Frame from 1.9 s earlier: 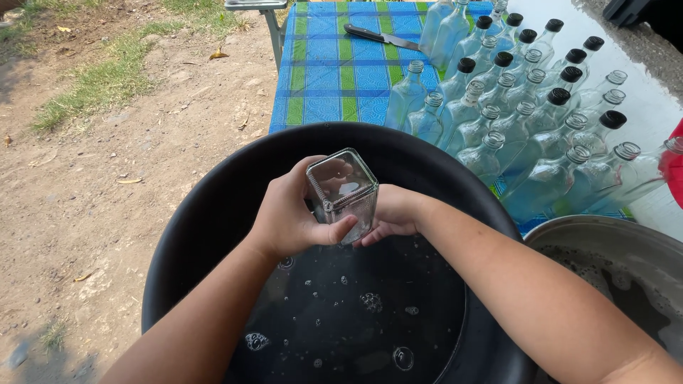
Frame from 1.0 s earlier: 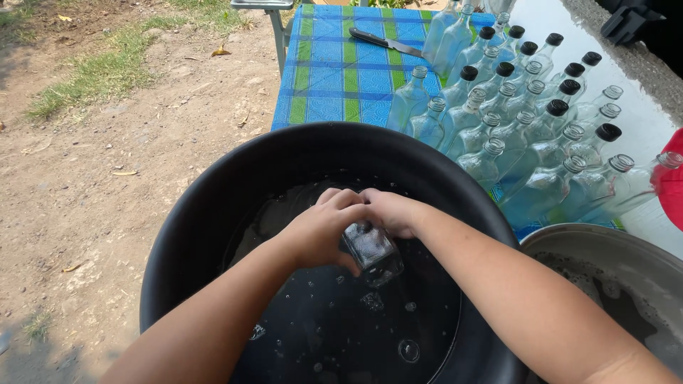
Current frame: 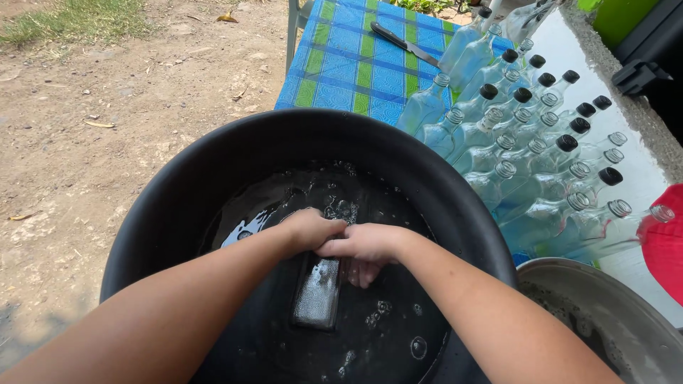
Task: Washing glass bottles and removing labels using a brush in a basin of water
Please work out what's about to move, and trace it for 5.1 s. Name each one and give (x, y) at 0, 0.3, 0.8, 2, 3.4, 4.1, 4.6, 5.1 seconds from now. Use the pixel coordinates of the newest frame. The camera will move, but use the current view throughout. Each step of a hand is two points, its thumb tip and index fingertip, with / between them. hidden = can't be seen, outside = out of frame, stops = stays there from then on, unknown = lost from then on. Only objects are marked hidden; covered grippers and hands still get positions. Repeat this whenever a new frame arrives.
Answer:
clear square glass bottle: (319, 286) (323, 273) (332, 262) (348, 268) (348, 269) (346, 263) (342, 208) (363, 200)
left hand: (348, 227)/(326, 234) (343, 223)/(327, 227) (337, 202)/(322, 208) (342, 210)/(317, 213) (340, 211)/(320, 239) (341, 206)/(329, 220) (346, 163)/(348, 161) (333, 139)/(335, 150)
right hand: (322, 252)/(342, 269) (355, 215)/(368, 233) (378, 212)/(384, 224) (321, 257)/(342, 258) (326, 255)/(350, 267) (329, 250)/(344, 253) (326, 214)/(348, 189) (350, 206)/(367, 177)

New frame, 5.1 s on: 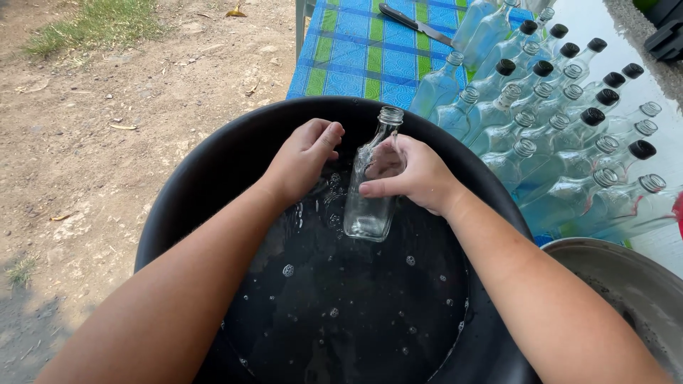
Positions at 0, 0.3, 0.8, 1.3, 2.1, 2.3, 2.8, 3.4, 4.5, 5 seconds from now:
clear square glass bottle: (372, 183) (394, 157) (399, 143) (364, 139) (348, 140) (345, 138) (352, 144) (354, 146) (357, 154) (358, 158)
left hand: (338, 124)/(342, 135) (381, 212)/(352, 167) (377, 182)/(355, 133) (360, 152)/(336, 92) (386, 164)/(347, 104) (392, 160)/(347, 106) (399, 171)/(354, 115) (371, 170)/(347, 103) (373, 181)/(352, 111) (397, 181)/(356, 129)
right hand: (359, 190)/(375, 160) (396, 138)/(408, 134) (473, 97)/(432, 112) (417, 124)/(405, 143) (345, 192)/(339, 204) (350, 179)/(344, 197) (350, 178)/(343, 195) (353, 179)/(349, 193) (352, 186)/(351, 197) (350, 189)/(354, 195)

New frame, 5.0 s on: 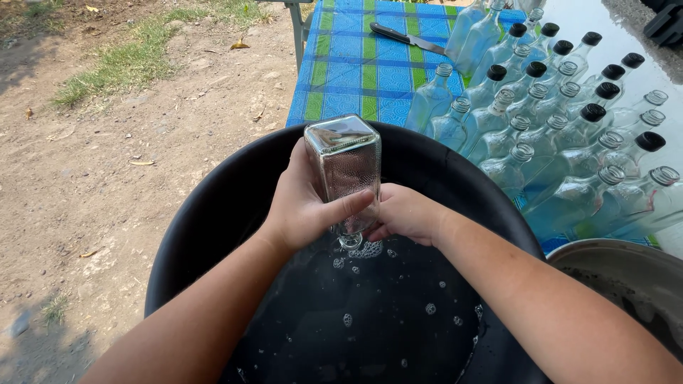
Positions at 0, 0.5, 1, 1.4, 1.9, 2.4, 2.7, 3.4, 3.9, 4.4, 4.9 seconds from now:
clear square glass bottle: (346, 178) (294, 148) (369, 181) (404, 116) (395, 81) (408, 52) (435, 72) (441, 99) (437, 95) (433, 91) (433, 91)
left hand: (386, 198)/(343, 149) (304, 143)/(298, 124) (372, 223)/(358, 150) (434, 148)/(411, 72) (419, 102)/(387, 52) (428, 65)/(402, 13) (461, 55)/(445, 13) (454, 90)/(444, 70) (452, 91)/(447, 67) (451, 77)/(451, 48) (383, 90)/(380, 65)
right hand: (345, 207)/(351, 212) (358, 184)/(350, 198) (451, 134)/(443, 146) (444, 75)/(457, 66) (406, 43)/(417, 28) (419, 27)/(428, 9) (448, 28)/(457, 15) (447, 73)/(448, 63) (454, 63)/(448, 44) (458, 65)/(460, 24) (373, 82)/(362, 47)

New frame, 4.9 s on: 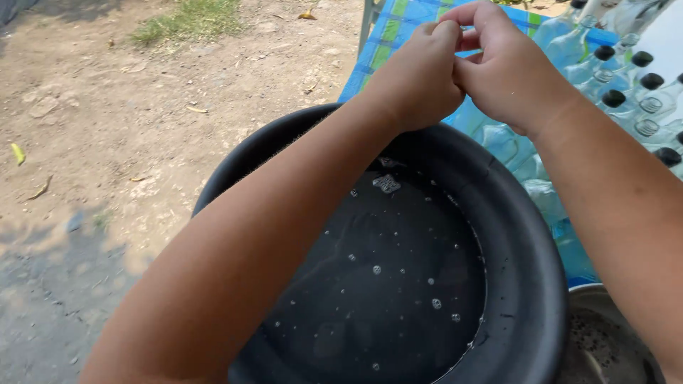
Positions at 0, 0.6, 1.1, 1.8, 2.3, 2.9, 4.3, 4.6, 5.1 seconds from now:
open white woven sack: hidden hidden (143, 327) (143, 327) (143, 327) (143, 327) (216, 305) (219, 308) (212, 310)
left hand: (453, 77)/(458, 50) (297, 213)/(303, 177) (9, 317)/(18, 293) (192, 341)/(197, 338) (225, 322)/(220, 323) (245, 323)/(246, 319) (245, 308)/(246, 318) (228, 320)/(232, 328) (229, 313)/(238, 319)
right hand: (446, 63)/(444, 23) (270, 191)/(271, 143) outside (193, 365)/(199, 344) (220, 326)/(216, 319) (255, 337)/(249, 328) (253, 312)/(259, 308) (260, 314)/(263, 310) (258, 316)/(258, 316)

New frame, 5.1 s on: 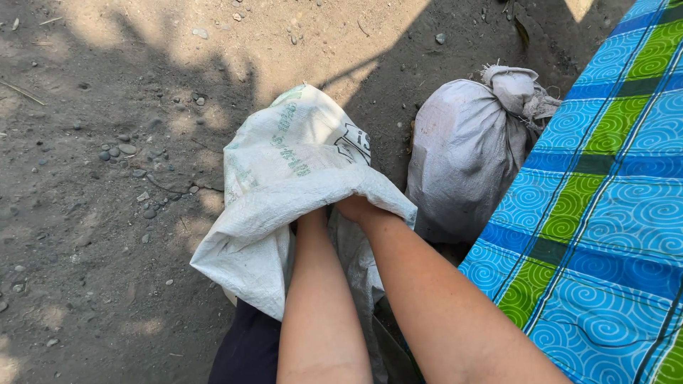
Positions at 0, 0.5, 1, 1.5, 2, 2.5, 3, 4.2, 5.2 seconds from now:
open white woven sack: (293, 192) (300, 223) (247, 310) (237, 300) (334, 276) (334, 276) hidden hidden hidden
left hand: (303, 193)/(305, 199) (338, 211)/(317, 226) (314, 268)/(294, 277) (315, 268)/(283, 275) outside unknown
right hand: (351, 213)/(346, 209) (329, 220)/(319, 222) (326, 227)/(304, 214) (299, 288)/(295, 237) unknown

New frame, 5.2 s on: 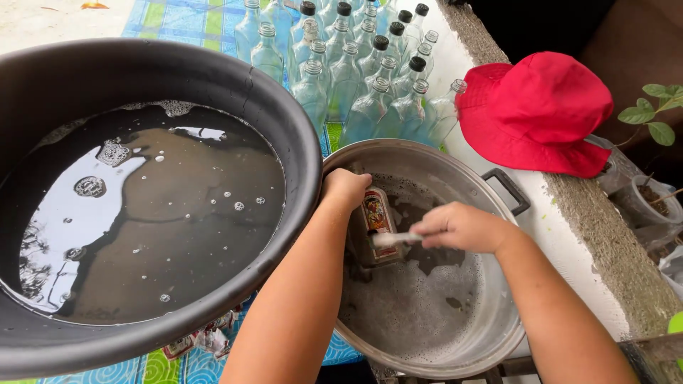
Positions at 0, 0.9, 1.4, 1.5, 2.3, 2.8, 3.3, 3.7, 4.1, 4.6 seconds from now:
white and blue toothbrush: (408, 237) (406, 249) (431, 202) (432, 208) hidden hidden hidden hidden hidden hidden
right hand: (423, 240)/(410, 236) (422, 247)/(408, 240) (449, 213)/(440, 205) (446, 218)/(439, 212) (379, 248)/(382, 231) (376, 238)/(377, 227) (372, 246)/(378, 240) (371, 241)/(381, 233) (392, 223)/(397, 218) (370, 239)/(382, 234)

